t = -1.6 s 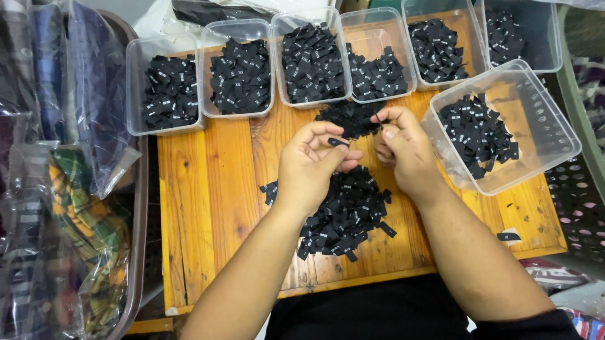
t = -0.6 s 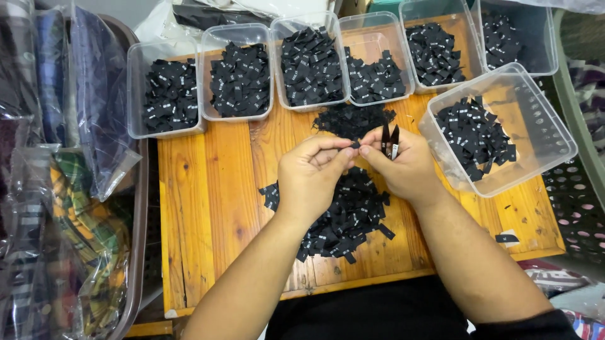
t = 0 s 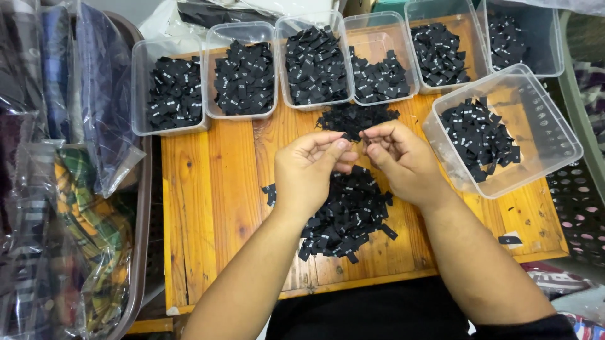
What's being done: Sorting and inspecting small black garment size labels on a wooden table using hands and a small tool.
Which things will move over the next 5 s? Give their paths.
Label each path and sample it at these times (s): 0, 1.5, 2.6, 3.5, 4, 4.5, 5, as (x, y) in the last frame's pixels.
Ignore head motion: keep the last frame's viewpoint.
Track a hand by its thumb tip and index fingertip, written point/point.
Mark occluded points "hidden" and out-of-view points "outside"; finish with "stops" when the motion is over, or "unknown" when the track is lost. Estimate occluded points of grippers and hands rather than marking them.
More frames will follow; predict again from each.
black thread snips: (371, 142) (373, 152) (385, 145) (527, 128) (467, 150) (385, 162) (367, 167)
small black size label: (348, 140) (355, 144) (354, 141) (501, 124) hidden hidden hidden
small black size label: hidden hidden hidden hidden (320, 168) (350, 162) (347, 160)
left hand: (343, 141)/(344, 133) (351, 143)/(354, 137) (349, 145)/(355, 132) (320, 150)/(328, 145) (337, 171)/(333, 159) (346, 163)/(347, 156) (347, 162)/(347, 158)
right hand: (371, 144)/(366, 130) (362, 150)/(361, 143) (357, 145)/(358, 136) (501, 133)/(499, 141) (430, 130)/(442, 107) (370, 159)/(363, 143) (348, 166)/(349, 157)

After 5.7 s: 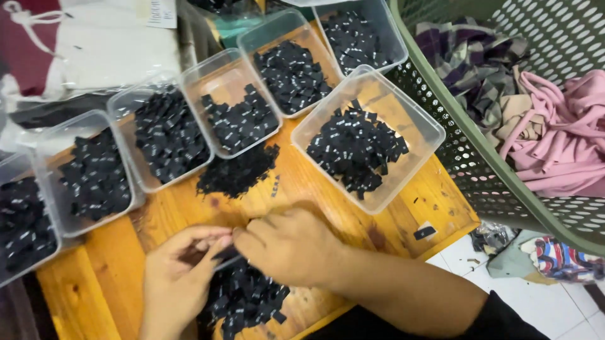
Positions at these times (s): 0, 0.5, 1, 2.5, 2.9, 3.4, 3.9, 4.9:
black thread snips: (230, 257) (244, 243) (254, 237) (244, 232) (245, 238) (244, 227) (253, 203) (259, 205)
small black size label: (230, 242) (231, 213) (244, 212) (235, 216) (233, 216) (216, 228) (214, 211) (207, 221)
left hand: (231, 243)/(228, 233) (239, 235)/(233, 222) (241, 221)/(247, 222) (235, 232)/(239, 227) (233, 234)/(235, 224) (213, 232)/(210, 220) (212, 218)/(212, 209) (204, 228)/(205, 216)
right hand: (243, 232)/(243, 234) (247, 237)/(249, 218) (250, 231)/(255, 221) (255, 226)/(251, 211) (251, 227)/(250, 217) (240, 234)/(237, 212) (254, 205)/(245, 191) (262, 206)/(252, 198)

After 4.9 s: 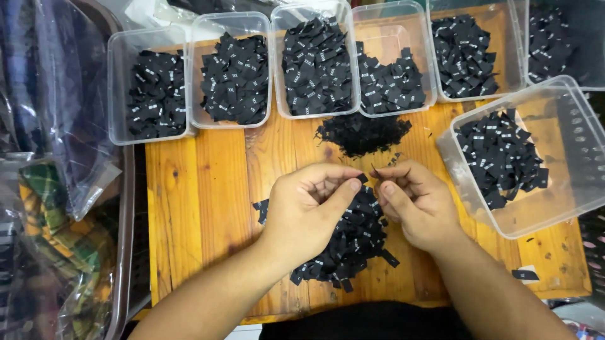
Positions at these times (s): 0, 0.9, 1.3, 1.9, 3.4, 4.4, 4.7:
black thread snips: (383, 181) (385, 194) (385, 195) (384, 191) (412, 179) (419, 181) (389, 197)
small black size label: (361, 178) (367, 180) (370, 181) (370, 177) (370, 183) (349, 160) (356, 171)
small black size label: hidden (427, 160) (427, 160) (427, 160) hidden (424, 159) (394, 173)
left hand: (356, 184)/(361, 173) (363, 179)/(367, 174) (364, 183)/(365, 178) (364, 179)/(365, 174) (346, 175)/(372, 172) (353, 169)/(351, 145) (358, 177)/(356, 165)
right hand: (387, 184)/(377, 172) (376, 192)/(372, 177) (375, 194)/(373, 179) (374, 191)/(372, 181) (391, 178)/(388, 168) (428, 198)/(429, 159) (394, 217)/(390, 187)

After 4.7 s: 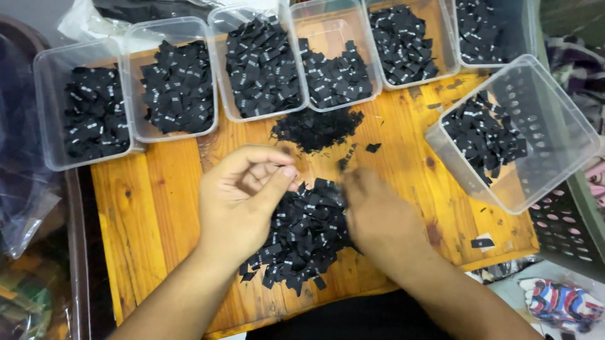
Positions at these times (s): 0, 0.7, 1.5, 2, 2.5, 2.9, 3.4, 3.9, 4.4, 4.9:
black thread snips: (344, 189) (402, 190) (389, 176) (374, 249) (502, 250) (337, 225) (493, 249) (572, 225) (373, 208) (347, 202)
large square clear plastic tub of labels: (512, 134) (512, 134) (473, 136) stops
small black size label: (292, 167) (281, 182) (299, 186) (306, 188) (308, 192) (279, 192) (263, 189) (281, 192) (324, 192) (322, 194)
left hand: (295, 174)/(291, 162) (277, 187)/(271, 176) (299, 191)/(291, 187) (303, 187)/(300, 179) (306, 193)/(301, 189) (277, 187)/(270, 184) (262, 187)/(248, 185) (277, 189)/(271, 186) (321, 199)/(321, 188) (315, 198)/(319, 192)
right hand: (350, 207)/(345, 179) (399, 201)/(395, 178) (388, 194)/(406, 140) (358, 245)/(357, 228) (489, 251)/(493, 242) (360, 225)/(356, 225) (468, 260)/(447, 238) (555, 213)/(552, 188) (367, 215)/(354, 200) (336, 212)/(337, 190)

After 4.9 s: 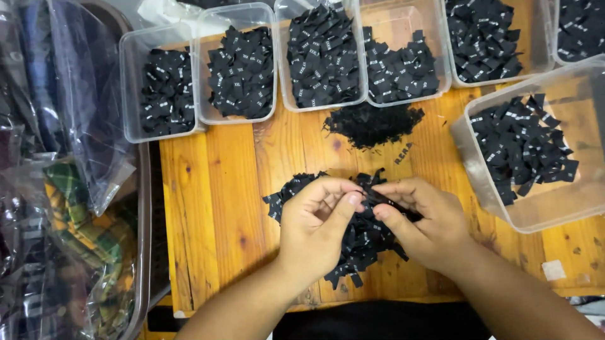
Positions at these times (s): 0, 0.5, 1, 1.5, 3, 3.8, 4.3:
black thread snips: (389, 203) (389, 204) (389, 196) (386, 180) (405, 167) (459, 209) outside
small black size label: (364, 194) (365, 193) (367, 185) (369, 171) (363, 176) (407, 191) hidden
left hand: (356, 197)/(360, 191) (360, 196)/(362, 188) (361, 190)/(364, 182) (363, 172)/(365, 170) (347, 169)/(364, 166) (349, 194)/(353, 166) (334, 192)/(338, 178)
right hand: (376, 212)/(379, 189) (377, 204)/(374, 188) (377, 193)/(375, 182) (381, 177)/(377, 170) (398, 164)/(386, 152) (418, 189)/(420, 182) (597, 155)/outside

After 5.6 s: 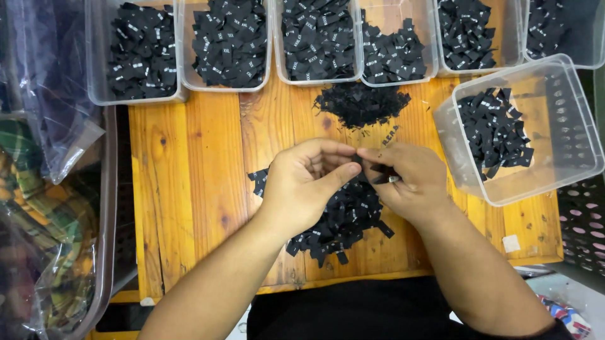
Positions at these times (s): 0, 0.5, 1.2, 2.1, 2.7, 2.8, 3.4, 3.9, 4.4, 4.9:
black thread snips: (383, 174) (399, 160) (401, 165) (383, 173) (379, 175) stops
left hand: (355, 168)/(354, 146) (362, 168)/(363, 158) (360, 170)/(361, 147) (351, 165)/(352, 154) (352, 164)/(354, 160) (353, 164)/(354, 160) (355, 166)/(358, 162) (349, 163)/(351, 161) (355, 164)/(358, 161) (356, 167)/(360, 163)
right hand: (364, 162)/(363, 155) (379, 162)/(370, 152) (368, 168)/(367, 158) (384, 170)/(372, 162) (376, 179)/(375, 168) (376, 179)/(376, 169) (372, 178)/(373, 166) (377, 181)/(376, 171) (373, 177)/(370, 170) (372, 177)/(372, 170)

